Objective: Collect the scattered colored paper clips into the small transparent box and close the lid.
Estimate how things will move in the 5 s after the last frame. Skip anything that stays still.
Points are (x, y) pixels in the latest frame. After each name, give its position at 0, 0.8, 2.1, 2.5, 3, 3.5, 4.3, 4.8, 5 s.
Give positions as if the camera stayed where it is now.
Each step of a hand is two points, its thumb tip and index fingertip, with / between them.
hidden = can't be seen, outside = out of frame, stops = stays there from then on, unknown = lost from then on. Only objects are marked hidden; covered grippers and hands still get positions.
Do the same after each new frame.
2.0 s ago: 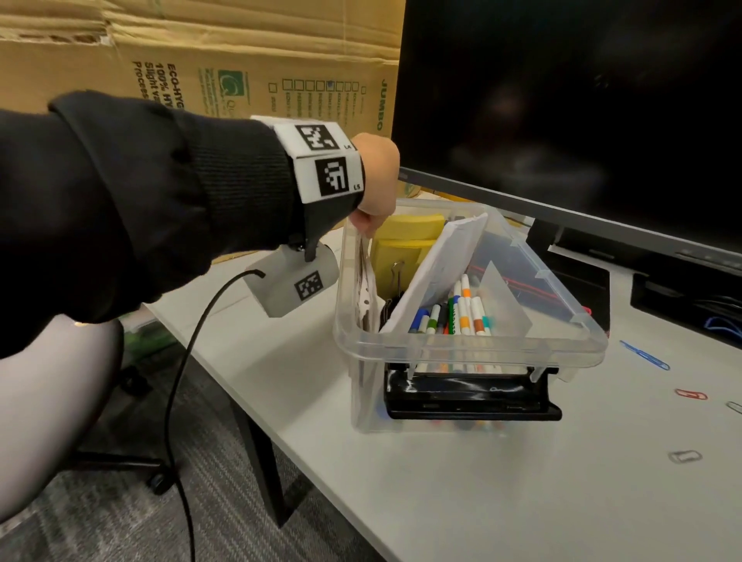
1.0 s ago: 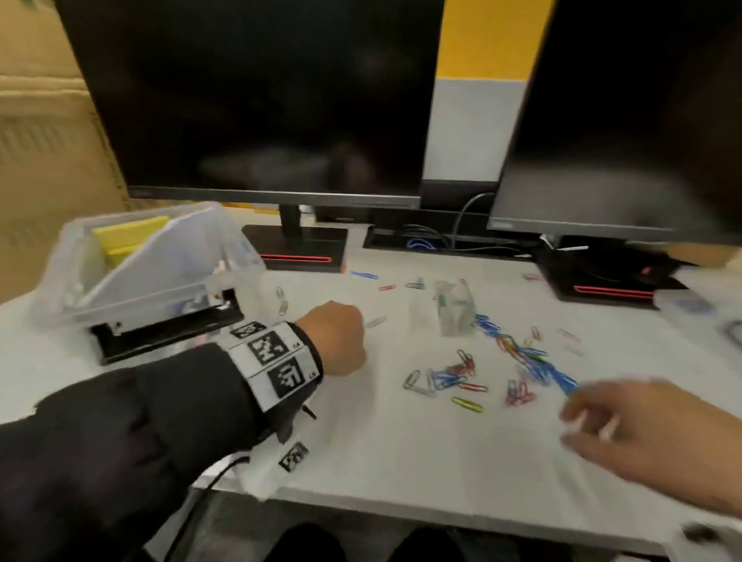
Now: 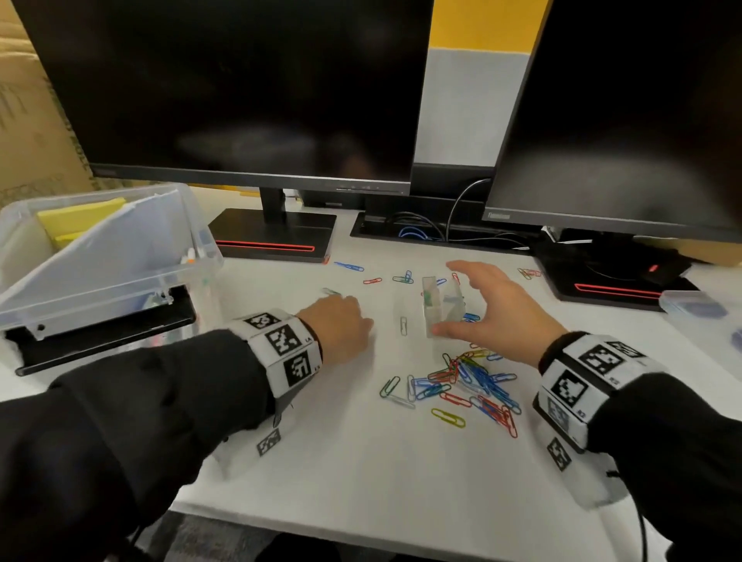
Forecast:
small transparent box with hinged lid: (442, 304) (463, 288) (580, 300) (582, 303) (588, 298) (589, 295) (563, 310) (528, 337) (511, 342)
bunch of colored paper clips: (464, 386) (464, 386) (464, 386) (464, 386) (464, 386) (464, 386) (463, 389) (469, 334) (511, 310)
left hand: (367, 322)/(353, 315) (439, 304)/(437, 297) (361, 268)/(336, 273) (421, 314)/(417, 311) (451, 289)/(450, 283) (487, 281)/(497, 287) (494, 431)/(548, 395) (484, 347)/(499, 343) (528, 318)/(543, 310)
right hand: (430, 326)/(443, 258) (483, 284)/(475, 269) (595, 313)/(615, 260) (607, 310)/(618, 258) (613, 308)/(619, 255) (623, 304)/(623, 253) (594, 313)/(587, 266) (549, 327)/(536, 290) (528, 330)/(517, 291)

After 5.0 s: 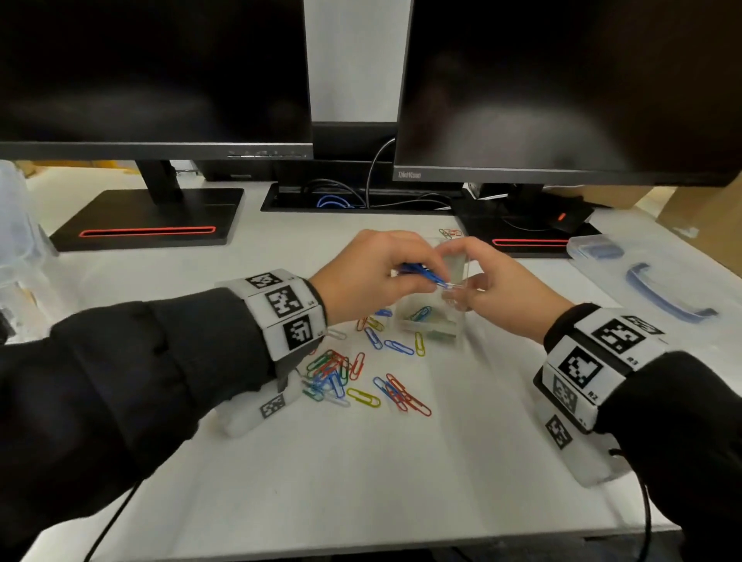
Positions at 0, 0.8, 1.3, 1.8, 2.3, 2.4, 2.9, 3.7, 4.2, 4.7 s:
small transparent box with hinged lid: (431, 306) (441, 286) (439, 288) (434, 291) (428, 298) (431, 299) (430, 292) (381, 273) (357, 248) (335, 239)
bunch of colored paper clips: (420, 275) (359, 359) (358, 365) (351, 363) (383, 374) stops
left hand: (436, 281)/(451, 271) (378, 354)/(384, 287) (328, 422)/(399, 324) (348, 360)/(365, 352) (423, 252)/(430, 248) (448, 256)/(456, 251) (320, 351)/(315, 312) (376, 254)/(374, 272) (355, 229)/(365, 241) (330, 213)/(340, 231)
right hand: (441, 292)/(428, 253) (456, 277)/(447, 233) (455, 277)/(444, 236) (449, 283)/(437, 242) (445, 285)/(433, 247) (443, 285)/(434, 248) (451, 282)/(437, 242) (419, 234)/(407, 219) (458, 320)/(448, 302) (449, 229)/(446, 222)

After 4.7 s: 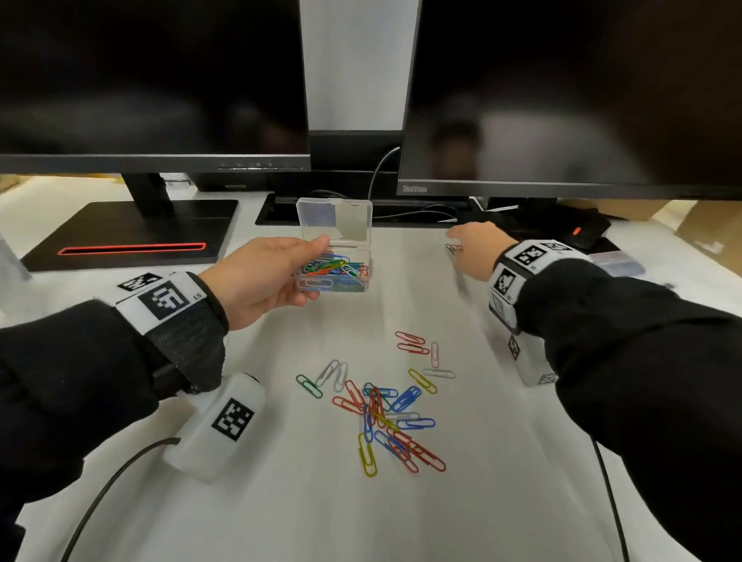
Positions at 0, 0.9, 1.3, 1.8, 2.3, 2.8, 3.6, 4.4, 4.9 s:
small transparent box with hinged lid: (334, 262) (346, 298) (416, 302) (443, 306) (437, 312) (422, 311) (398, 335) (392, 324) (400, 313)
bunch of colored paper clips: (386, 417) (386, 417) (386, 417) (386, 417) (396, 428) (346, 408) (393, 306) (382, 325) (391, 450)
left hand: (328, 234)/(339, 252) (340, 263)/(349, 280) (416, 270)/(422, 294) (405, 273)/(397, 315) (419, 471)/(455, 416) (363, 456)/(401, 396) (407, 311)/(413, 301) (394, 314)/(389, 307) (423, 476)/(444, 444)
right hand: (457, 247)/(453, 238) (416, 349)/(409, 340) (445, 283)/(455, 277) (481, 286)/(450, 267) (465, 294)/(445, 271) (451, 307)/(433, 281) (418, 321)/(402, 300) (420, 313)/(398, 291) (435, 304)/(413, 281)

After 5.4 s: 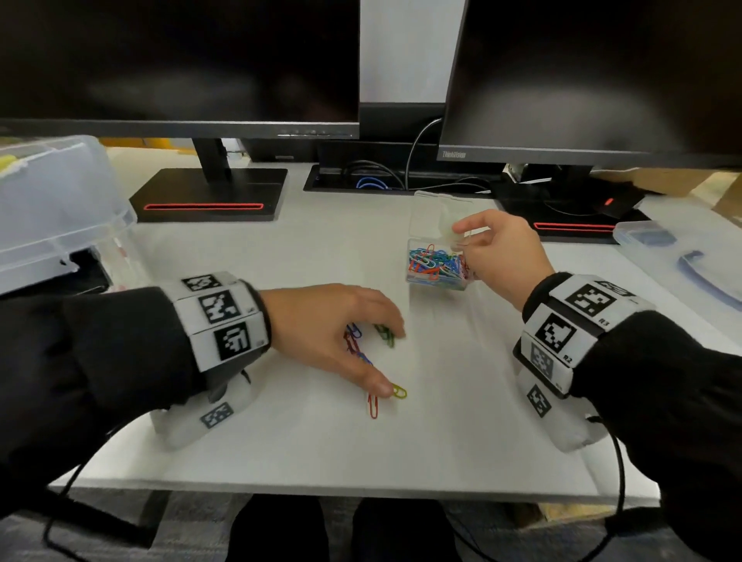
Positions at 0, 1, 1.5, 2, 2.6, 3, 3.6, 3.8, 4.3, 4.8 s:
small transparent box with hinged lid: (439, 257) (424, 276) (424, 269) (418, 275) (427, 261) (427, 261) (426, 263) (421, 265) (410, 275) (406, 273)
bunch of colored paper clips: (366, 345) (389, 252) (356, 342) (356, 342) (379, 344) (363, 330) (320, 348) (318, 336) (372, 252) (301, 355)
left hand: (391, 393)/(408, 334) (397, 258)/(406, 248) (403, 250)/(399, 238) (414, 251)/(422, 250) (390, 377)/(400, 371) (391, 340)/(411, 318) (320, 361)/(343, 341) (327, 345)/(341, 338) (376, 252)/(385, 242) (330, 330)/(334, 303)
right hand: (467, 246)/(454, 229) (446, 260)/(430, 243) (452, 256)/(432, 240) (446, 261)/(423, 243) (453, 252)/(437, 233) (459, 252)/(442, 235) (450, 252)/(437, 236) (444, 255)/(431, 238) (438, 260)/(419, 243) (436, 259)/(415, 243)

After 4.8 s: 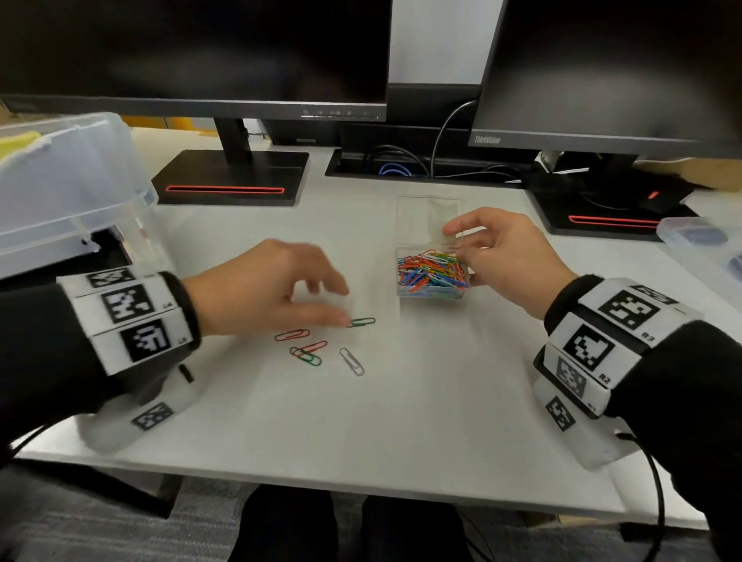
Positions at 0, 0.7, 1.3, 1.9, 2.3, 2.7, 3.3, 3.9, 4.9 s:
small transparent box with hinged lid: (431, 265) (426, 269) (416, 268) (409, 262) (408, 262) (409, 263) (411, 276) (411, 292) (408, 301)
bunch of colored paper clips: (321, 346) (330, 329) (338, 341) (355, 359) (362, 343) (379, 346) (396, 258) (413, 298) (405, 305)
left hand: (353, 323)/(355, 294) (318, 330)/(326, 327) (388, 275)/(389, 259) (351, 367)/(354, 344) (371, 364)/(383, 323) (383, 347)/(377, 343) (397, 254)/(396, 247) (404, 324)/(396, 300) (402, 257)/(399, 279)
right hand: (465, 252)/(443, 233) (462, 255)/(436, 238) (452, 254)/(427, 235) (442, 249)/(419, 231) (442, 250)/(419, 230) (442, 248)/(418, 229) (427, 259)/(414, 241) (434, 270)/(422, 261) (416, 331)/(403, 267)

